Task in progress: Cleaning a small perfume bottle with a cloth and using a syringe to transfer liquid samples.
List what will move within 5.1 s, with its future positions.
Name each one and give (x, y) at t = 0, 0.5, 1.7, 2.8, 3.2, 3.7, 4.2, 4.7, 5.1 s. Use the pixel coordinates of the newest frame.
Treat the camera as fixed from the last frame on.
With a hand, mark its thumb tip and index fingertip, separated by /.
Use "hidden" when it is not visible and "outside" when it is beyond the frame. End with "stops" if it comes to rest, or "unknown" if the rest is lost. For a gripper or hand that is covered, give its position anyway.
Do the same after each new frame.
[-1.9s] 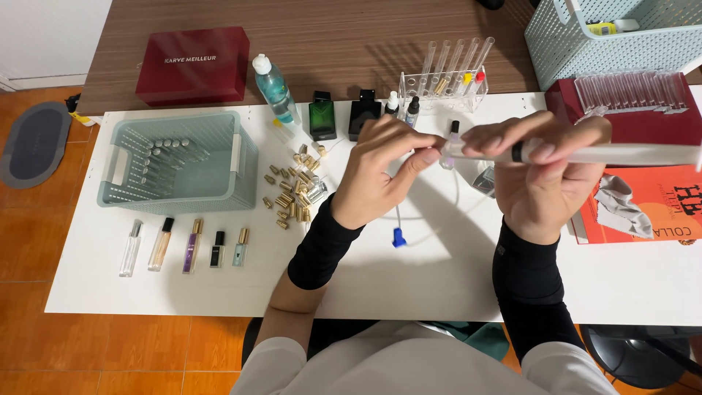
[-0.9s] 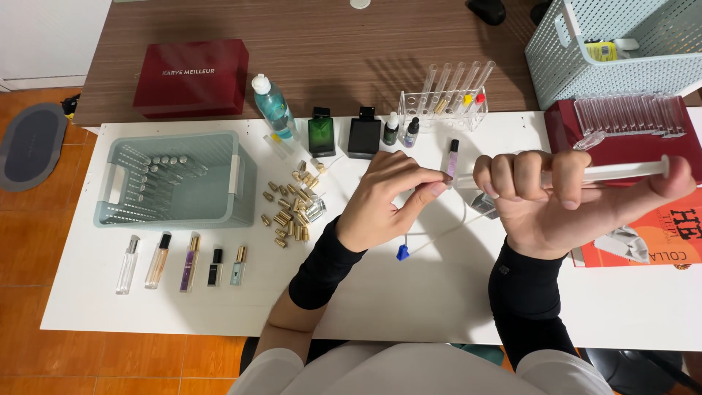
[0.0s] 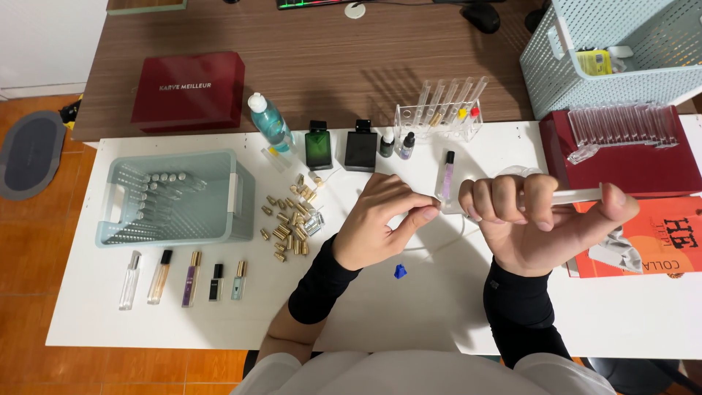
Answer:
clear plastic syringe: (522, 201) (518, 198) (522, 218) (424, 251) (419, 255) (422, 258) (422, 261) (416, 251) (442, 238)
clear tube with blue clamp: (400, 271) (391, 272) (396, 288) (406, 240) (400, 238) (395, 238) (399, 247) (400, 251) (362, 225)
left hand: (434, 213)/(432, 207) (434, 214)/(431, 205) (439, 227)/(441, 236) (362, 208)/(368, 190) (395, 246)/(396, 234) (386, 238)/(387, 232) (392, 248)/(388, 244) (392, 250)/(394, 248) (353, 217)/(354, 200)
right hand: (625, 194)/(545, 220) (620, 191)/(537, 218) (645, 208)/(548, 233) (408, 250)/(401, 242) (403, 255)/(400, 244) (401, 258)/(398, 240) (399, 261)/(401, 250) (395, 266)/(405, 247) (420, 240)/(424, 228)

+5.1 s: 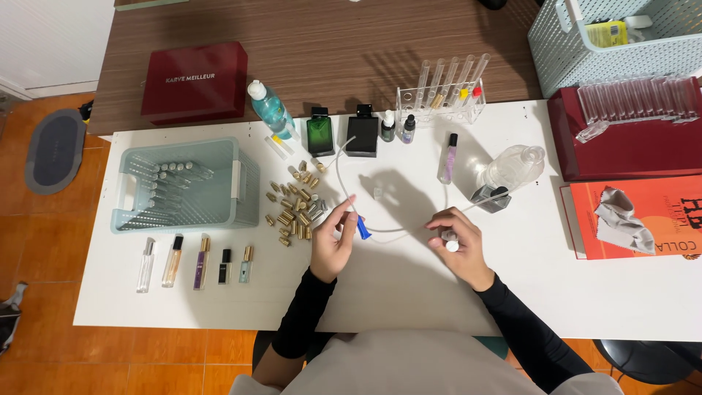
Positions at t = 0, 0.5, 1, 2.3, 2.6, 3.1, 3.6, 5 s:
clear plastic syringe: (449, 238) (451, 235) (459, 227) (621, 114) (613, 117) (592, 128) (619, 131) (512, 148)
clear tube with blue clamp: (362, 228) (362, 221) (389, 231) stops
small clear glass vial: (380, 194) (380, 194) (375, 196) (408, 170) (415, 169) (406, 178) (411, 185) (435, 197)
left hand: (356, 217)/(358, 200) (366, 215)/(357, 194) (379, 207)/(374, 186) (397, 184)/(392, 157) (401, 184)/(395, 156) (402, 192)/(397, 166) (415, 198)/(412, 171) (438, 212)/(440, 185)
right hand: (425, 241)/(430, 227) (429, 233)/(432, 222) (441, 223)/(438, 217) outside/(628, 131) (693, 76)/(625, 129) (658, 92)/(612, 135) (598, 131)/outside (506, 153)/(587, 113)

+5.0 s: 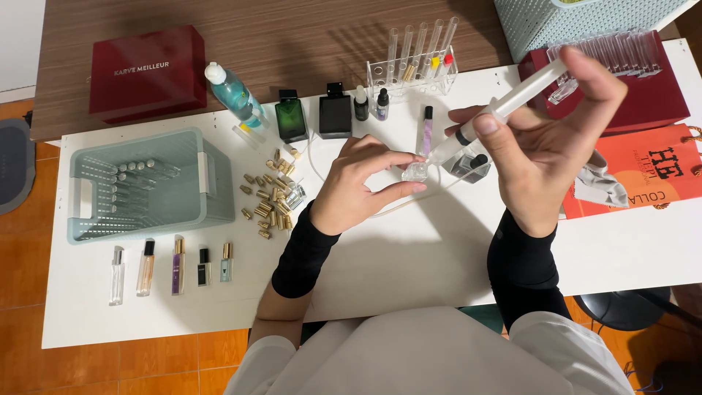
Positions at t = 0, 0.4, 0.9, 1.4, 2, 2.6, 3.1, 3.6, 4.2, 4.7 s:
clear plastic syringe: (490, 115) (484, 120) (476, 130) (468, 139) (457, 146) (481, 142) (579, 128) (572, 123) (568, 121) (561, 128)
clear tube with blue clamp: (378, 214) (378, 214) (378, 214) (378, 214) (378, 214) (378, 214) (378, 214) (378, 214) (378, 214) (333, 207)
small clear glass vial: (415, 172) (411, 178) (401, 184) (401, 185) (400, 186) (404, 180) (371, 169) (364, 170) (367, 177) (367, 177)
left hand: (421, 190)/(420, 162) (422, 192)/(416, 161) (422, 195)/(418, 165) (422, 194)/(419, 166) (420, 193)/(414, 164) (416, 187)/(413, 159) (374, 175)/(367, 159) (368, 176)/(362, 163) (325, 159)/(309, 152) (320, 170)/(300, 138)
right hand: (485, 121)/(564, 72) (474, 124)/(547, 82) (474, 129)/(532, 104) (477, 127)/(523, 111) (468, 136)/(495, 118) (488, 144)/(532, 118) (583, 134)/(643, 108) (581, 105)/(645, 76) (557, 106)/(610, 88) (570, 111)/(635, 95)

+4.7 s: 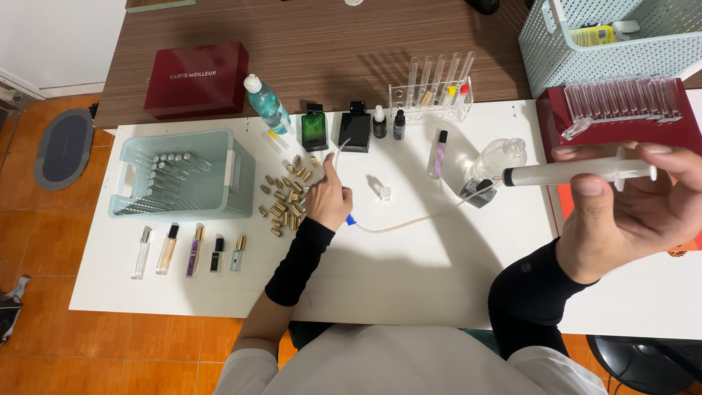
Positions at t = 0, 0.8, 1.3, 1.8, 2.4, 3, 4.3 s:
clear plastic syringe: (573, 172) (515, 180) (461, 184) (445, 187) (438, 193) stops
clear tube with blue clamp: (350, 219) (331, 243) (335, 224) (338, 219) (335, 219) (336, 221) (340, 217)
left hand: (342, 189)/(328, 157) (376, 173)/(376, 164) (376, 175)/(377, 168) (378, 174)/(379, 166) (379, 178)/(379, 171) stops
right hand: (581, 157)/(646, 148) (515, 187)/(565, 179) (472, 185)/(475, 177) (429, 197)/(438, 168) (422, 202)/(428, 175) stops

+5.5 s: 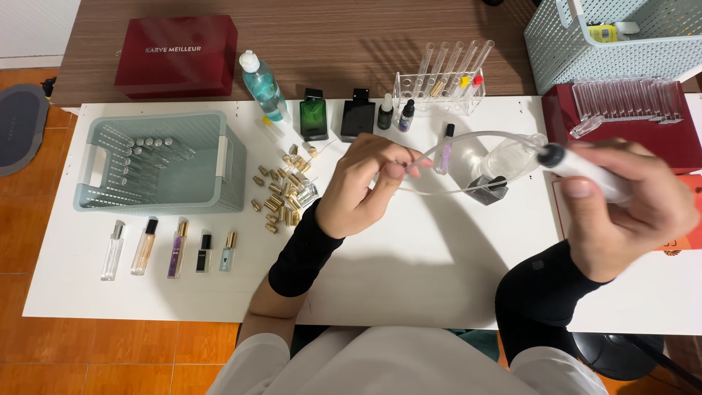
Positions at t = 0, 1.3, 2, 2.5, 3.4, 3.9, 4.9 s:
clear plastic syringe: (585, 172) (628, 163) (413, 167) (405, 177) (411, 199) (414, 194) (587, 185)
clear tube with blue clamp: (404, 168) (417, 155) (335, 179) (333, 171) (346, 161) (339, 154) (418, 166)
left hand: (407, 169)/(409, 165) (429, 185)/(422, 134) (383, 160)/(418, 158) (368, 161)/(408, 168) (369, 147)/(398, 167) (367, 142)/(397, 161) (455, 239)/(481, 203)
right hand: (570, 179)/(589, 162) (616, 163)/(632, 149) (431, 191)/(462, 158) (422, 209)/(438, 206) (434, 243)/(446, 244) (440, 246)/(451, 249) (613, 200)/(612, 179)

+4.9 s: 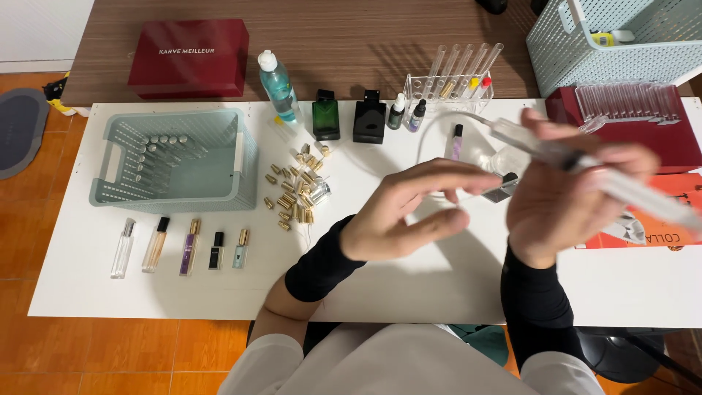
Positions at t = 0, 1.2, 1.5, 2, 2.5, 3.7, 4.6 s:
clear plastic syringe: (576, 161) (545, 149) (533, 147) (522, 149) (515, 157) (411, 198) (419, 196)
clear tube with blue clamp: (422, 154) (436, 180) (427, 182) (414, 183) (428, 184) (393, 197) (387, 170)
left hand: (462, 211)/(483, 180) (443, 184)/(446, 175) (443, 182)/(447, 174) (445, 178)/(446, 173) (445, 182)/(451, 184) (287, 132)/(307, 148) (376, 163)/(378, 147)
right hand: (599, 171)/(597, 155) (665, 141)/(562, 167) (647, 128)/(566, 163) (599, 114)/(560, 162) (588, 121)/(557, 166) (387, 226)/(392, 174) (403, 197)/(406, 192)

